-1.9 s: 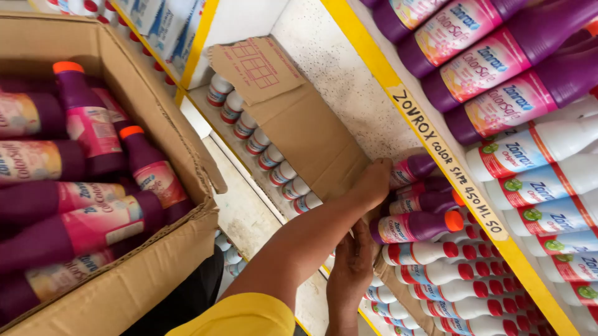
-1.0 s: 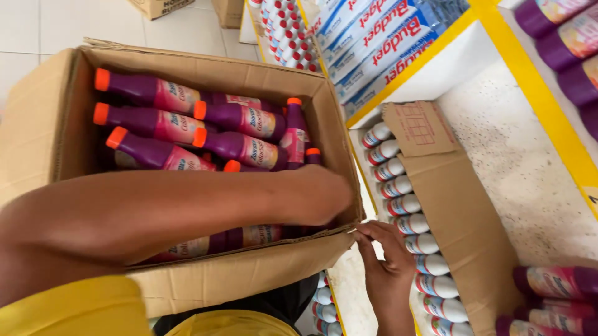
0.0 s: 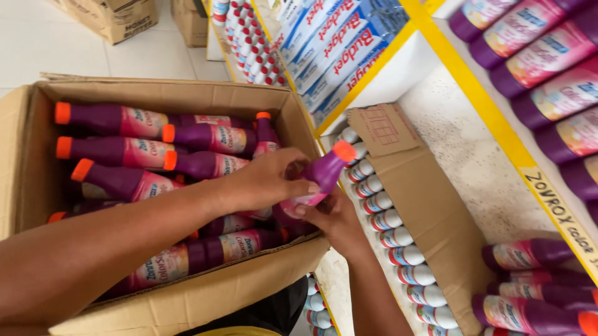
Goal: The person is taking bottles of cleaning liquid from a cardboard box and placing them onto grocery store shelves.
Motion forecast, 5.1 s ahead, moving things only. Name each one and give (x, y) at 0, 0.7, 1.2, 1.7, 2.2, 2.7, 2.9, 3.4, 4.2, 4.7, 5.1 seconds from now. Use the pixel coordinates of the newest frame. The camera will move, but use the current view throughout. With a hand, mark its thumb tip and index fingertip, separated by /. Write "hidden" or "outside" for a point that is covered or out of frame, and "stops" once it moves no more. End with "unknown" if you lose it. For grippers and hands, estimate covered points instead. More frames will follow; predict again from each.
small purple Zonrox bottle with orange cap: (313, 185) (480, 229) (503, 246) (511, 253) (512, 249) (517, 248) (524, 249) (493, 261) stops
left hand: (313, 191)/(311, 172) (410, 259)/(436, 213) (458, 254)/(468, 233) (466, 256)/(478, 237) (471, 259)/(483, 236) (476, 260)/(491, 235) (482, 263)/(500, 237) (469, 242)/(480, 237) (288, 167)/(292, 160) (296, 170)/(293, 156) (298, 181)/(297, 157)
right hand: (299, 208)/(305, 179) (423, 228)/(449, 224) (467, 265)/(492, 258) (460, 268)/(479, 261) (455, 270)/(477, 259) (443, 267)/(466, 255) (445, 270)/(471, 260) (420, 259)/(440, 248) (297, 214)/(299, 204) (297, 213)/(304, 196) (293, 216)/(313, 183)

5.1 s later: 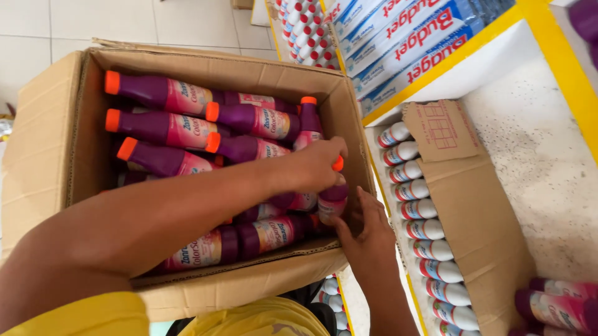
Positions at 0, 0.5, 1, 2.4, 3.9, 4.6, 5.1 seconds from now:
small purple Zonrox bottle with orange cap: (333, 191) (469, 217) (559, 277) (587, 311) (597, 324) stops
small purple Zonrox bottle with orange cap: (308, 128) (308, 128) (308, 128) (308, 128) (312, 145) (335, 152) (379, 137)
left hand: (342, 182)/(343, 155) (480, 229)/(503, 181) (524, 288)/(526, 259) (529, 299)/(549, 281) (327, 120)/(312, 83) (358, 140)/(355, 116) (405, 104)/(392, 104)
right hand: (335, 220)/(360, 187) (385, 235)/(415, 213) (499, 279)/(540, 283) (519, 328)/(540, 326) (331, 175)/(343, 149) (328, 180)/(343, 158) (340, 180)/(354, 157)

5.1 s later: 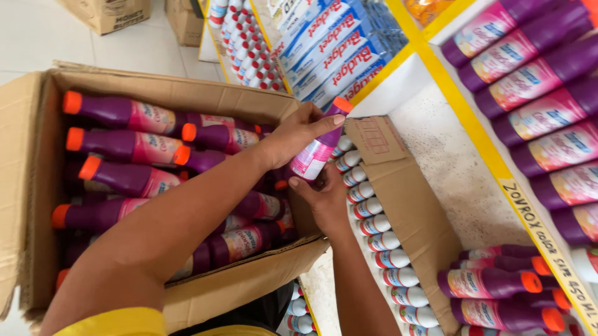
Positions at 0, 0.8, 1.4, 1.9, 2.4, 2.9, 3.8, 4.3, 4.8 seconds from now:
small purple Zonrox bottle with orange cap: (319, 143) (436, 220) (481, 238) (501, 240) (502, 241) (491, 253) stops
small purple Zonrox bottle with orange cap: (259, 205) (259, 205) (259, 205) (259, 205) (259, 205) (259, 205) (258, 205) (337, 197) (416, 231)
left hand: (338, 119)/(330, 122) (420, 240)/(416, 212) (464, 260)/(464, 232) (469, 249)/(483, 226) (469, 240)/(484, 220) (373, 224)/(379, 218) (268, 194)/(272, 177) (331, 222)/(328, 191) (411, 263)/(410, 234)
right hand: (291, 183)/(302, 164) (384, 244)/(410, 233) (425, 276)/(455, 268) (428, 286)/(451, 275) (426, 298)/(447, 284) (379, 273)/(385, 260) (271, 229)/(286, 186) (312, 228)/(336, 203) (387, 252)/(410, 247)

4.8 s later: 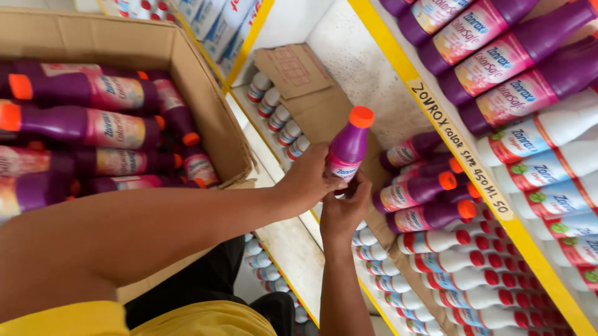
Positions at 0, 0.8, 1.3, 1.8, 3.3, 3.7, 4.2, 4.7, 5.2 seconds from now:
small purple Zonrox bottle with orange cap: (347, 149) (436, 159) (447, 160) (433, 155) stops
small purple Zonrox bottle with orange cap: (84, 126) (84, 126) (84, 126) (84, 126) (157, 123) (179, 97) (254, 88) (396, 149) (418, 166)
left hand: (344, 182)/(341, 154) (413, 175)/(419, 152) (418, 173)/(427, 148) (369, 179)/(372, 176) (135, 121)/(130, 99) (144, 84)/(130, 40) (243, 120)/(248, 90) (383, 170)/(384, 146) (403, 177)/(400, 161)
right hand: (324, 179)/(346, 169) (373, 205)/(398, 190) (383, 219)/(404, 202) (352, 204)/(366, 191) (187, 151)/(196, 114) (172, 143)/(179, 115) (244, 137)/(271, 108) (358, 189)/(392, 177) (366, 214)/(385, 206)

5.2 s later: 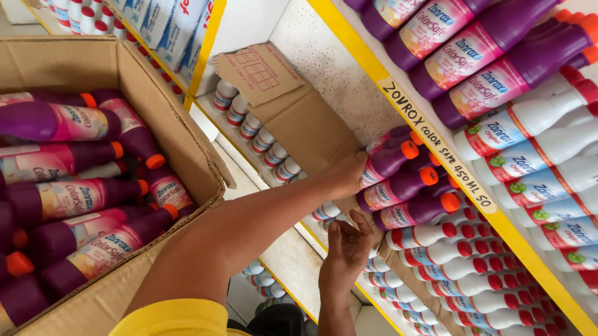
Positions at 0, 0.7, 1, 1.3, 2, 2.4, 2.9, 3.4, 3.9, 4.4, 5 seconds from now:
small purple Zonrox bottle with orange cap: (385, 163) (394, 176) (380, 165) stops
small purple Zonrox bottle with orange cap: (54, 122) (54, 122) (54, 122) (87, 129) (85, 123) (109, 147) (155, 98) (326, 112) (374, 113) (378, 114) (371, 120)
left hand: (370, 178)/(366, 162) (358, 191)/(369, 171) (265, 196)/(256, 178) (64, 151)/(72, 134) (36, 122)/(16, 104) (43, 120)/(29, 85) (159, 139)/(147, 112) (326, 144)/(315, 121) (357, 136)/(358, 114) (364, 129)/(365, 105) (335, 150)/(337, 145)
right hand: (334, 226)/(352, 214) (320, 232)/(334, 221) (245, 214)/(247, 201) (148, 205)/(143, 192) (118, 175)/(129, 136) (111, 192)/(112, 161) (159, 150)/(176, 121) (309, 159)/(329, 140) (314, 185)/(336, 162) (318, 202)/(330, 186) (282, 193)/(286, 178)

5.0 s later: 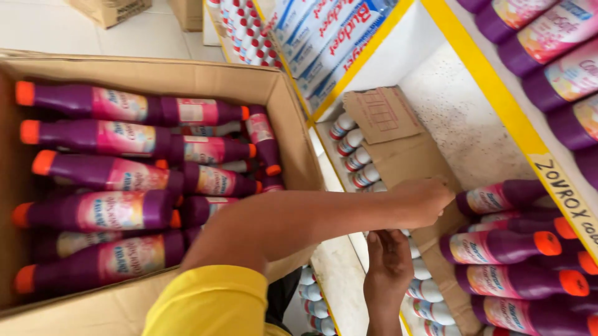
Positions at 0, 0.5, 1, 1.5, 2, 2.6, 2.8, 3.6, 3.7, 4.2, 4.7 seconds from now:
small purple Zonrox bottle with orange cap: (263, 140) (256, 137) (258, 136) (260, 136) (293, 150) (376, 167) (419, 176) (478, 196) (484, 196) (491, 195) (499, 204)
left hand: (435, 211)/(438, 207) (278, 179)/(283, 168) (272, 178)/(278, 169) (264, 128)/(273, 111) (301, 117)/(317, 102) (348, 186)/(347, 172) (392, 213)/(391, 185) (455, 212)/(458, 191) (453, 208)/(462, 189) (464, 218)/(472, 178) (400, 198)/(401, 195)
right hand: (372, 237)/(381, 223) (285, 184)/(285, 172) (283, 186)/(283, 174) (281, 187)/(290, 164) (276, 189)/(300, 163) (339, 192)/(353, 178) (371, 203)/(401, 187) (406, 247)/(436, 235) (406, 248)/(428, 236) (403, 246)/(425, 233) (383, 220)/(391, 206)

